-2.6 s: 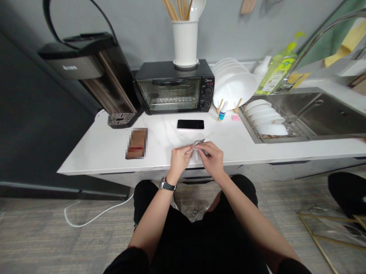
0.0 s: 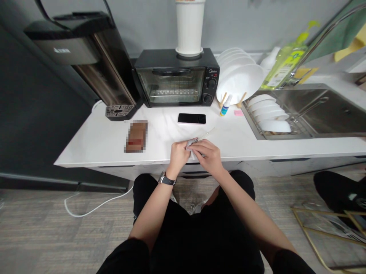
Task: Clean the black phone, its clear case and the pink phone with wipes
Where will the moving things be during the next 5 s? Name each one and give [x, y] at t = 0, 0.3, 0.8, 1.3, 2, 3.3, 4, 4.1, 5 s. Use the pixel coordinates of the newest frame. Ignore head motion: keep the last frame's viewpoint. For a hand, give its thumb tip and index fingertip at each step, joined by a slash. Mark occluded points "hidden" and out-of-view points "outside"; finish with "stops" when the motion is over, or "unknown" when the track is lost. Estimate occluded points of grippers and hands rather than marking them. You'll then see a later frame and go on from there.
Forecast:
clear phone case: [199, 141] [199, 140] [199, 140] [198, 141] [200, 140] [194, 133] [193, 135] [190, 137] [190, 138]
small grey wipe: [192, 145] [205, 137] [214, 131] [192, 145] [213, 131] hidden [221, 131] [215, 135] [200, 150]
left hand: [189, 145]/[194, 150] [194, 145]/[199, 141] [195, 145]/[200, 140] [188, 146]/[189, 154] [195, 144]/[200, 140] [188, 134]/[185, 129] [200, 139]/[204, 132] [199, 139]/[204, 131] [199, 145]/[211, 134]
right hand: [193, 150]/[184, 150] [207, 140]/[200, 139] [214, 133]/[208, 132] [194, 149]/[185, 149] [213, 132]/[208, 131] unknown

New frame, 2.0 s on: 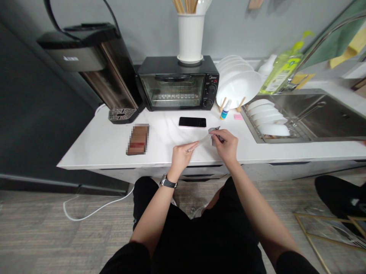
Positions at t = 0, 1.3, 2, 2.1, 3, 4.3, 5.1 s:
clear phone case: [200, 142] [195, 136] [193, 138] stops
small grey wipe: [213, 134] hidden [221, 134] [216, 138] [201, 153] [211, 142] [201, 148]
left hand: [195, 147]/[200, 143] [189, 137]/[186, 132] [201, 142]/[205, 135] [200, 142]/[205, 134] [199, 148]/[211, 137] [201, 144]/[207, 144] [198, 147]/[210, 140]

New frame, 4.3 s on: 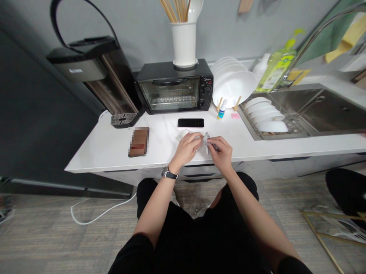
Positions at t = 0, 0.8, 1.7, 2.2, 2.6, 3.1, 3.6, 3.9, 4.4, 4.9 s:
small grey wipe: [208, 141] [199, 147] [197, 150] [206, 142] [204, 144] [198, 149] [207, 141] [198, 148] [201, 143] [208, 140]
right hand: [209, 144]/[204, 142] [201, 151]/[195, 151] [198, 154]/[192, 153] [208, 144]/[203, 144] [204, 147]/[200, 146] [200, 151]/[195, 151] [209, 143]/[205, 142] [199, 151]/[194, 150] [204, 148]/[199, 147] [210, 143]/[206, 142]

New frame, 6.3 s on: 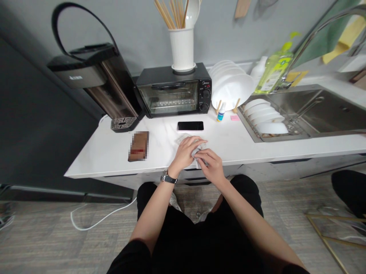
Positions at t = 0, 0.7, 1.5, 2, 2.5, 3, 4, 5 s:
small grey wipe: [197, 153] [206, 145] [197, 151] [204, 145] [198, 150] [201, 146] [196, 151] [194, 150]
right hand: [198, 157]/[192, 157] [209, 145]/[205, 145] [200, 156]/[195, 155] [205, 146]/[203, 144] [201, 153]/[197, 152] [203, 148]/[200, 147] [199, 153]/[195, 152] [199, 156]/[192, 154]

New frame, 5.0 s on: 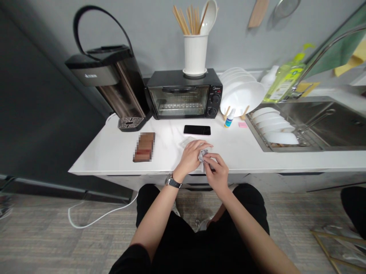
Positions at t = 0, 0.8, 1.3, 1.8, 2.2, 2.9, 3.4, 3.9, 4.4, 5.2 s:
small grey wipe: [202, 155] [210, 149] [203, 156] [212, 148] [201, 158] [212, 148] [204, 157] [211, 149] [204, 155] [212, 151]
right hand: [207, 162]/[200, 160] [214, 153]/[208, 151] [207, 161]/[200, 159] [217, 151]/[211, 149] [203, 164]/[196, 162] [217, 150]/[212, 147] [207, 162]/[201, 160] [216, 151]/[210, 149] [207, 162]/[201, 159] [215, 154]/[210, 151]

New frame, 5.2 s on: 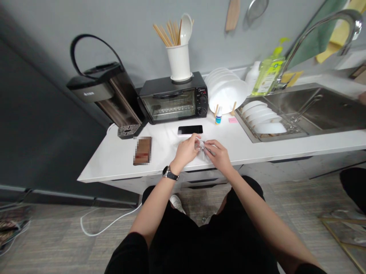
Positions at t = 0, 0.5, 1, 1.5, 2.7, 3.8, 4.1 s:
clear phone case: [192, 145] [199, 149] [197, 148] [196, 147] stops
small grey wipe: [202, 148] [214, 145] [210, 139] [194, 145] [196, 138] [189, 147] [197, 140]
left hand: [197, 148]/[200, 139] [195, 150]/[197, 147] [195, 151]/[196, 148] [193, 151]/[197, 151] [193, 150]/[196, 148] [191, 151]/[191, 157] [193, 150]/[197, 146]
right hand: [205, 150]/[200, 147] [215, 145]/[212, 144] [214, 141]/[209, 139] [199, 150]/[190, 145] [201, 145]/[193, 142] [197, 151]/[186, 145] [204, 144]/[194, 138]

